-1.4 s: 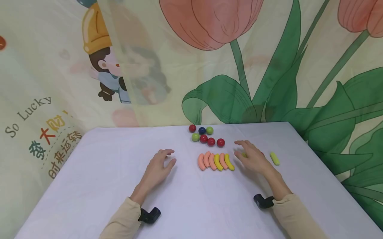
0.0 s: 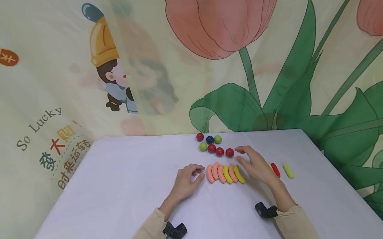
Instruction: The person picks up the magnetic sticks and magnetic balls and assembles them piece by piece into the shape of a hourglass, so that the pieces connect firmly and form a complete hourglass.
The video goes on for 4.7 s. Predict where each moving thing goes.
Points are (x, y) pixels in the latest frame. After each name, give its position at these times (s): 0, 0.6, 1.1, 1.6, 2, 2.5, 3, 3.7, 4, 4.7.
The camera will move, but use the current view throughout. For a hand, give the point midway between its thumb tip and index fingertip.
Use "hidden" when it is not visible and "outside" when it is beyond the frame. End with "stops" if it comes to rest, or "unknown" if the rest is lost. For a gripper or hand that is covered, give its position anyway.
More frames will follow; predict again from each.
pink curved magnetic stick: (209, 174) (211, 175) (209, 175) (208, 176) (204, 175) (199, 177) (193, 179) (187, 182) stops
left hand: (203, 173) (210, 168) (208, 169) (207, 166) (204, 166) (198, 168) (191, 171) (187, 172) stops
right hand: (236, 155) (235, 154) (235, 154) (235, 155) (235, 155) (236, 154) (234, 154) (229, 153) (229, 154) (226, 154)

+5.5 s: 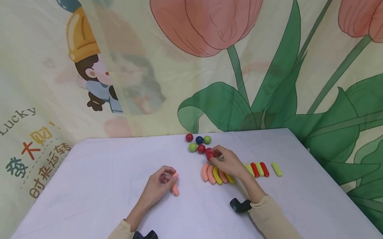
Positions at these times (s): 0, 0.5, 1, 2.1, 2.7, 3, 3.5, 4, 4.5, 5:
pink curved magnetic stick: (175, 185) (175, 185) (175, 186) (177, 190) (176, 191) (176, 194) (176, 197) (178, 195) stops
red magnetic ball: (211, 156) (205, 160) (196, 166) (186, 176) (186, 177) (185, 179) (184, 180) (183, 179) stops
left hand: (176, 175) (176, 176) (176, 177) (179, 181) (179, 183) (179, 182) (183, 180) (183, 178) (180, 176) (181, 175)
right hand: (210, 157) (203, 160) (195, 166) (186, 177) (185, 177) (184, 179) (183, 181) (189, 174) (201, 171) (202, 173)

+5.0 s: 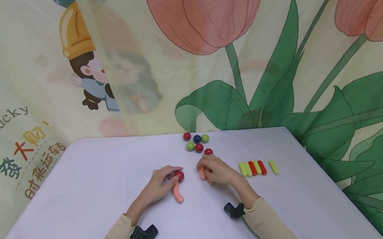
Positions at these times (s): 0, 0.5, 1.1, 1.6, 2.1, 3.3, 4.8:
pink curved magnetic stick: (202, 173) (202, 172) (202, 172) (198, 171) (197, 171) (191, 171) (190, 172)
left hand: (180, 175) (179, 177) (177, 177) (177, 177) (177, 177) (179, 178) (175, 188)
right hand: (201, 172) (201, 172) (201, 172) (198, 171) (197, 171) (192, 173) (191, 174)

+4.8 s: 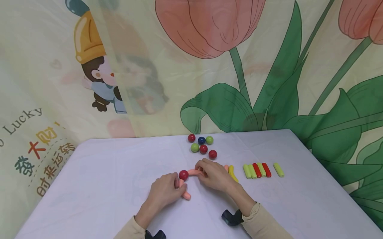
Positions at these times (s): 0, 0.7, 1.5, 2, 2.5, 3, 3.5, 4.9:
pink curved magnetic stick: (194, 173) (190, 176) (188, 177) (188, 177) (188, 177) (188, 176) (188, 176) (185, 172)
red magnetic ball: (212, 155) (212, 155) (212, 155) (213, 154) (213, 155) (213, 157) (214, 157) (206, 163)
left hand: (179, 188) (181, 176) (191, 178) (192, 179) (192, 179) (192, 178) (192, 177) (190, 173)
right hand: (195, 175) (192, 177) (201, 165) (208, 158) (209, 157) (212, 157) (212, 158) (204, 164)

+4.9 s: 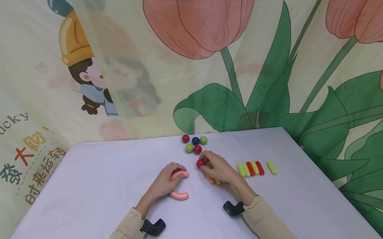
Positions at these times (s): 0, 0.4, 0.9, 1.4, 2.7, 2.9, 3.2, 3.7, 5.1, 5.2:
pink curved magnetic stick: (178, 196) (179, 195) (179, 194) (180, 195) (183, 197) (182, 198) (181, 198) (182, 201) (187, 198) (187, 199)
red magnetic ball: (200, 163) (197, 169) (192, 172) (191, 175) (190, 172) (190, 172) (190, 172) (184, 173) stops
pink curved magnetic stick: (209, 179) hidden hidden hidden hidden hidden hidden (211, 179) (198, 171) (197, 171)
left hand: (184, 175) (184, 174) (183, 173) (183, 173) (189, 198) (189, 188) (185, 173) (177, 175) (178, 172) (178, 172)
right hand: (199, 165) (195, 169) (192, 173) (192, 176) (190, 172) (190, 171) (197, 167) (203, 172) (198, 172) (198, 172)

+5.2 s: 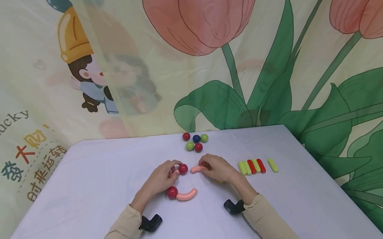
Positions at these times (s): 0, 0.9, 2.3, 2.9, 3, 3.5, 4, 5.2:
pink curved magnetic stick: (198, 169) (196, 168) (195, 172) (196, 173) (195, 174) (195, 175) stops
left hand: (179, 170) (180, 171) (184, 179) (190, 199) (191, 198) (178, 168) (178, 171) (178, 172)
right hand: (198, 170) (197, 169) (195, 171) (194, 173) (194, 173) (193, 174) (191, 175) (198, 157)

